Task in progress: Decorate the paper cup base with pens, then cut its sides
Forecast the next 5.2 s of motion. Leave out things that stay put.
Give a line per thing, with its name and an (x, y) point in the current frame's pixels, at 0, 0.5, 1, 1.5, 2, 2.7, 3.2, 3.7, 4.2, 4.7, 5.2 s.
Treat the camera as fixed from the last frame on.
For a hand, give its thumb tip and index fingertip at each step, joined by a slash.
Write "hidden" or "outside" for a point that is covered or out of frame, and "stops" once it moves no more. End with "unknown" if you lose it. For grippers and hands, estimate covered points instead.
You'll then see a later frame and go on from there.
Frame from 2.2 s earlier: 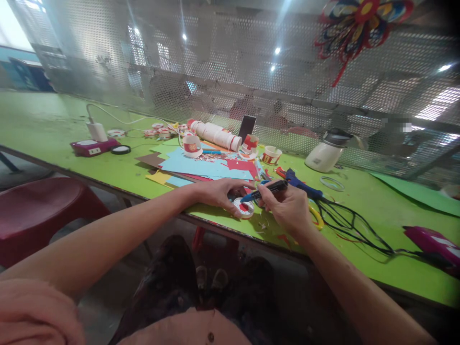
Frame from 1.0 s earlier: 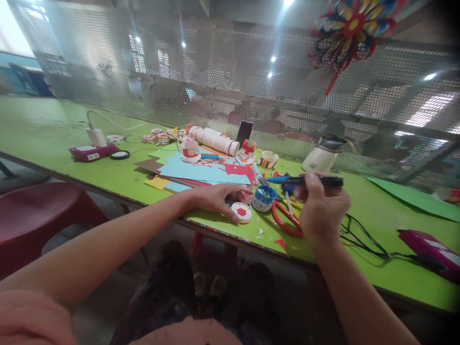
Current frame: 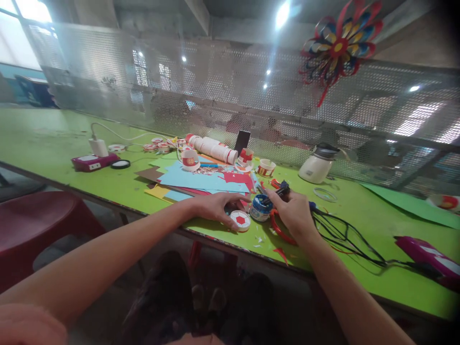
blue and black marker pen: (277, 193) (287, 194) (294, 192) (268, 200) (264, 203) (262, 205) stops
right hand: (267, 190)/(269, 201) (288, 181)/(286, 195) (302, 179)/(296, 188) (266, 194)/(266, 200) (260, 197)/(261, 201) (258, 200)/(260, 205) (257, 201)/(260, 206) (257, 202)/(259, 206) (256, 201)/(259, 206) (260, 197)/(263, 205) (256, 201)/(260, 206)

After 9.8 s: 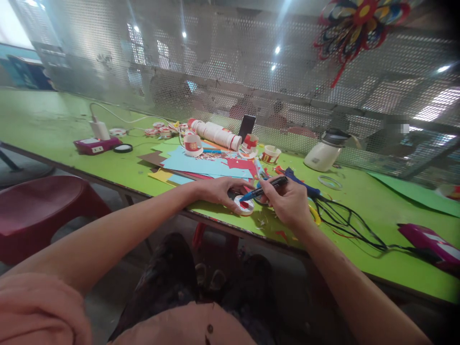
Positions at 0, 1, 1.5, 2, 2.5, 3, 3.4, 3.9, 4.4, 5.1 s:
blue and black marker pen: (264, 189) (267, 188) (267, 188) (266, 189) (266, 189) (265, 189) (276, 184) (293, 173) (306, 172) (268, 187)
right hand: (259, 181)/(264, 190) (265, 178)/(267, 187) (264, 178)/(267, 188) (262, 179)/(266, 189) (262, 180)/(266, 188) (260, 181)/(265, 190) (277, 171)/(277, 182) (300, 166)/(295, 166) (313, 163)/(310, 174) (262, 182)/(265, 188)

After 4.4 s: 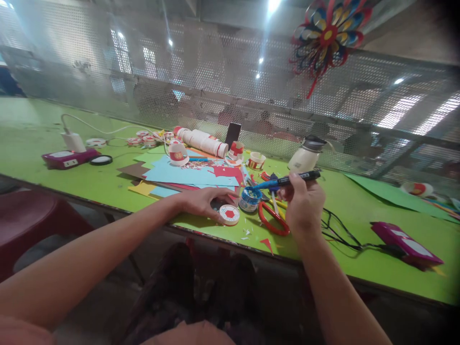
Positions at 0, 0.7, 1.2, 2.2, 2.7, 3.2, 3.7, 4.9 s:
blue and black marker pen: (285, 181) (250, 197) (247, 198) (246, 199) (246, 199) (246, 200) (252, 197) (247, 199)
right hand: (290, 173)/(288, 182) (244, 193)/(248, 198) (242, 193)/(247, 198) (240, 194)/(244, 199) (240, 193)/(244, 199) (240, 195)/(244, 202) (246, 190)/(249, 198) (242, 193)/(245, 200)

